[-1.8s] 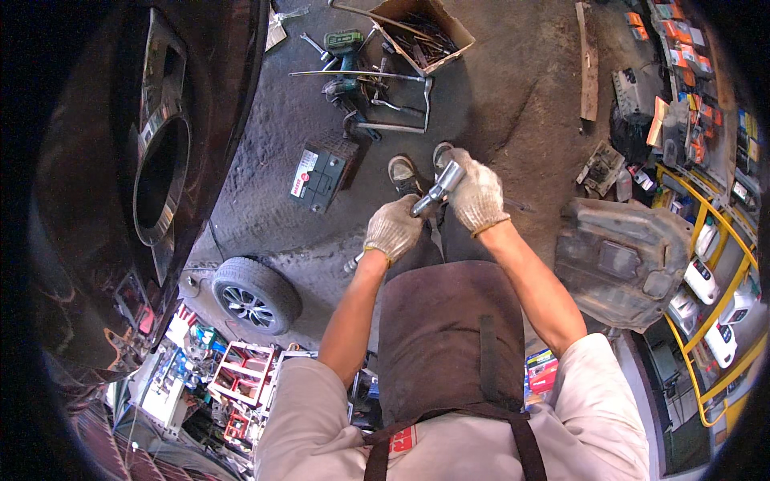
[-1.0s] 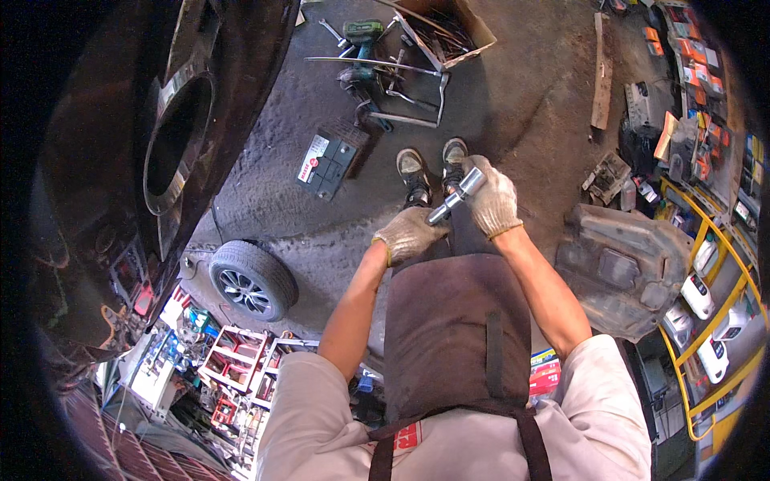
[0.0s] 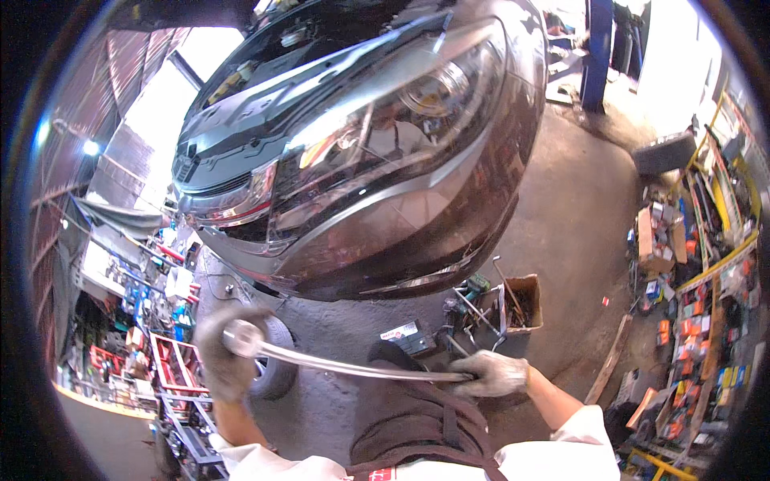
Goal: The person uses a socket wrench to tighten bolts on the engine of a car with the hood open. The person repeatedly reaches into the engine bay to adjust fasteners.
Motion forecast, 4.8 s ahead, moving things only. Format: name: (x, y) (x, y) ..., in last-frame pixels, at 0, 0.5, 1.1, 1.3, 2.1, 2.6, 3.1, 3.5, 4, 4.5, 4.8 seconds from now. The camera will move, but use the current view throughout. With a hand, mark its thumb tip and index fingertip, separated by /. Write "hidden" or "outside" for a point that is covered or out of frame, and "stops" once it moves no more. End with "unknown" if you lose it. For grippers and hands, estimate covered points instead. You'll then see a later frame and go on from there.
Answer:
long chrome socket wrench: (355, 369) (210, 114) (221, 26) (262, 19) (330, 44) (327, 42) (330, 46) (324, 51) (320, 54) (298, 61) (315, 55)
short chrome extension bar: hidden hidden (152, 106) (191, 79) (269, 62) (274, 58) (272, 62) (284, 69) stops
left hand: (246, 332)/(249, 316) (178, 80)/(177, 56) (206, 46)/(209, 61) (242, 40)/(245, 45) (318, 49)/(319, 47) (319, 48)/(319, 43) (317, 51)/(315, 48) (281, 74)/(278, 74) stops
right hand: (452, 399)/(446, 383) (236, 204)/(245, 202) outside outside (375, 34)/(378, 22) (373, 34)/(376, 23) (383, 37)/(389, 24) (381, 35)/(386, 31) stops

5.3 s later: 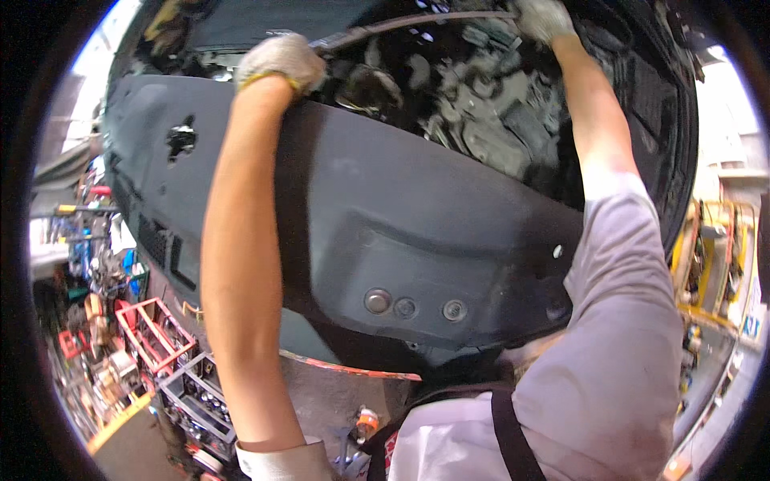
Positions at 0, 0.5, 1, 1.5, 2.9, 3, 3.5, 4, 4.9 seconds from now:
long chrome socket wrench: (403, 22) (422, 44) (443, 49) (426, 32) outside (399, 5) (442, 46) (466, 72) (524, 103)
short chrome extension bar: (322, 46) (345, 82) (356, 88) (325, 68) outside (306, 21) (348, 95) (376, 153) (480, 205)
left hand: (308, 56)/(296, 55) (350, 101)/(315, 100) (357, 109)/(331, 106) (327, 87)/(308, 89) outside (301, 35)/(281, 32) (355, 124)/(318, 107) (353, 235)/(385, 122) (463, 264)/(473, 170)
right hand: (523, 16)/(526, 10) (520, 15)/(520, 12) (538, 26)/(522, 15) (531, 22)/(521, 15) (513, 6)/(514, 8) (512, 7)/(513, 10) (526, 12)/(521, 10) (526, 15)/(524, 8) (531, 17)/(529, 8)

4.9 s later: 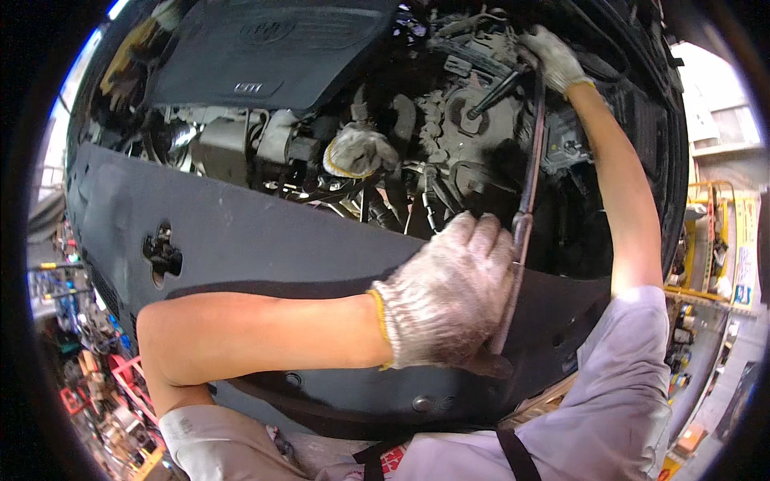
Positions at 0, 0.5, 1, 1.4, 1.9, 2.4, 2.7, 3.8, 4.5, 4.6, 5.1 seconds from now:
long chrome socket wrench: (534, 162) (533, 160) (552, 168) (562, 172) (561, 176) (562, 172) (571, 171) (528, 141) (656, 448) (628, 473) (622, 444)
short chrome extension bar: (510, 295) (510, 292) (558, 278) (572, 276) (571, 274) (575, 268) (588, 259) (462, 360) (517, 436) (532, 440) hidden
left hand: (497, 350)/(500, 258) (476, 340)/(499, 249) (552, 337)/(568, 298) (567, 336)/(582, 299) (566, 337)/(581, 300) (573, 330)/(583, 299) (591, 301)/(591, 288) (486, 362)/(477, 278) (507, 448)/(533, 422) (523, 453)/(547, 434) (587, 403)/(590, 394)
right hand: (525, 48)/(522, 37) (518, 45)/(517, 34) (514, 48)/(515, 40) (510, 45)/(512, 37) (508, 48)/(511, 36) (513, 45)/(512, 39) (509, 45)/(510, 38) (552, 21)/(553, 14) unknown

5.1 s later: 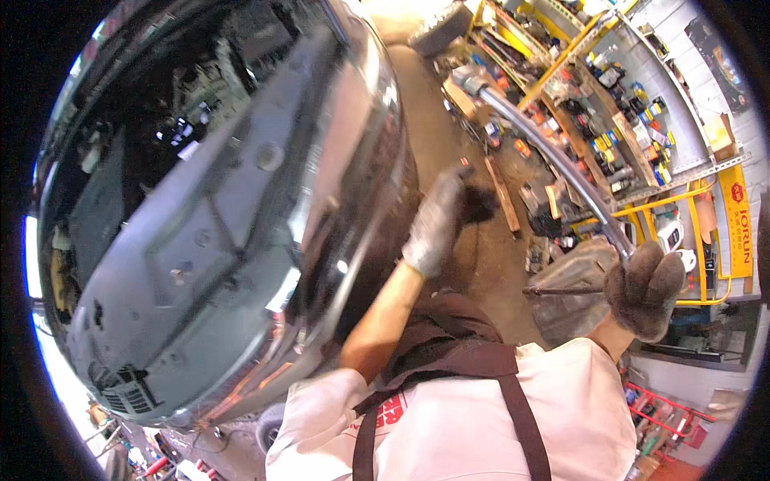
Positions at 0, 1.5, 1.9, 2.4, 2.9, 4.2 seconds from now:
long chrome socket wrench: (553, 154) (497, 246) (477, 226) (469, 225) (477, 217) (487, 247)
left hand: (445, 173)/(471, 170) (411, 289)/(415, 292) (428, 291)/(431, 294) (420, 279)/(418, 283) (397, 270)/(391, 276) (471, 282)/(467, 291)
right hand: (660, 288)/(653, 295) (518, 267)/(513, 258) (481, 244)/(484, 243) (473, 243)/(475, 243) (481, 239)/(483, 238) (482, 265)/(480, 272)

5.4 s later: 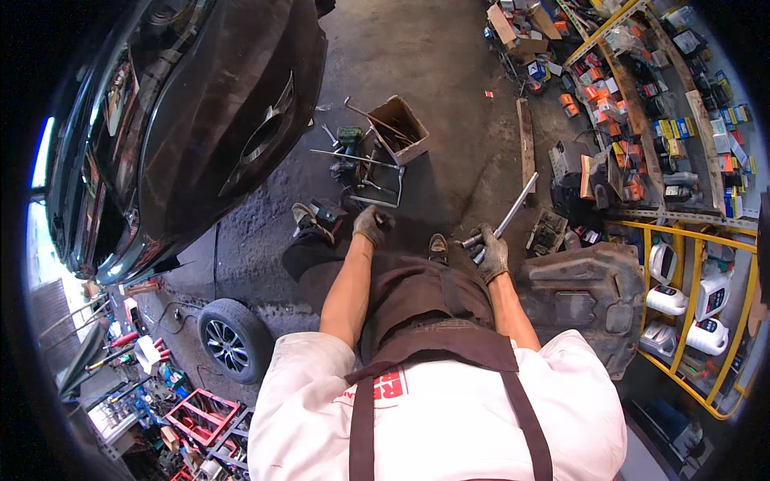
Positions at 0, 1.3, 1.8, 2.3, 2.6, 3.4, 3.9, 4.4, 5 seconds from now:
long chrome socket wrench: (515, 207) (421, 178) (398, 210) (400, 226) (403, 230) (414, 212) outside hidden hidden
short chrome extension bar: (380, 219) hidden (326, 137) (337, 165) (340, 172) (353, 145) hidden hidden (56, 249)
left hand: (377, 208)/(379, 211) (347, 153)/(359, 159) (313, 125)/(335, 129) (319, 144)/(337, 149) (320, 148)/(336, 156) (369, 170)/(410, 170) (395, 194)/(389, 181) (188, 261)/(179, 261) (55, 240)/(54, 248)
right hand: (484, 225)/(477, 232) (434, 227)/(435, 226) (435, 262)/(435, 259) (435, 269)/(435, 259) (434, 272)/(436, 259) (444, 270)/(441, 259) (613, 344)/(568, 233) unknown

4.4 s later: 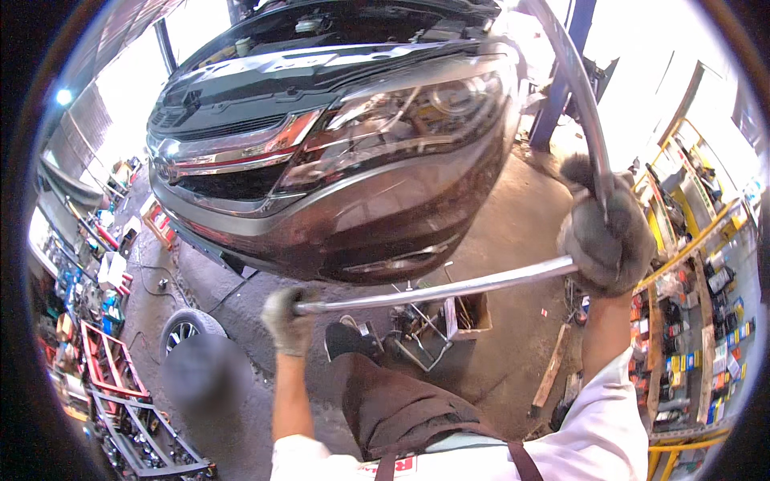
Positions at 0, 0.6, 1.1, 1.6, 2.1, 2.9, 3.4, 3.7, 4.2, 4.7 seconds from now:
long chrome socket wrench: (581, 90) (260, 48) outside (318, 38) (325, 45) (340, 33) (329, 41) (333, 36) (322, 46) (326, 44)
short chrome extension bar: (282, 81) (185, 118) (224, 43) (264, 51) (271, 56) (294, 32) (281, 44) (286, 37) (273, 55) (276, 50)
left hand: (308, 299)/(300, 291) (191, 110)/(184, 113) (222, 44)/(216, 41) (262, 54)/(255, 54) (269, 57)/(265, 56) (286, 28)/(288, 27) (275, 44)/(273, 43) (280, 35)/(278, 33) (266, 57)/(262, 56) (269, 53)/(266, 51)
right hand: (624, 179)/(561, 152) outside outside (384, 26)/(389, 33) (384, 38)/(386, 36) (396, 37)/(402, 46) (383, 40)/(386, 45) (393, 42)/(394, 46) (381, 43)/(382, 48) (386, 39)/(394, 47)

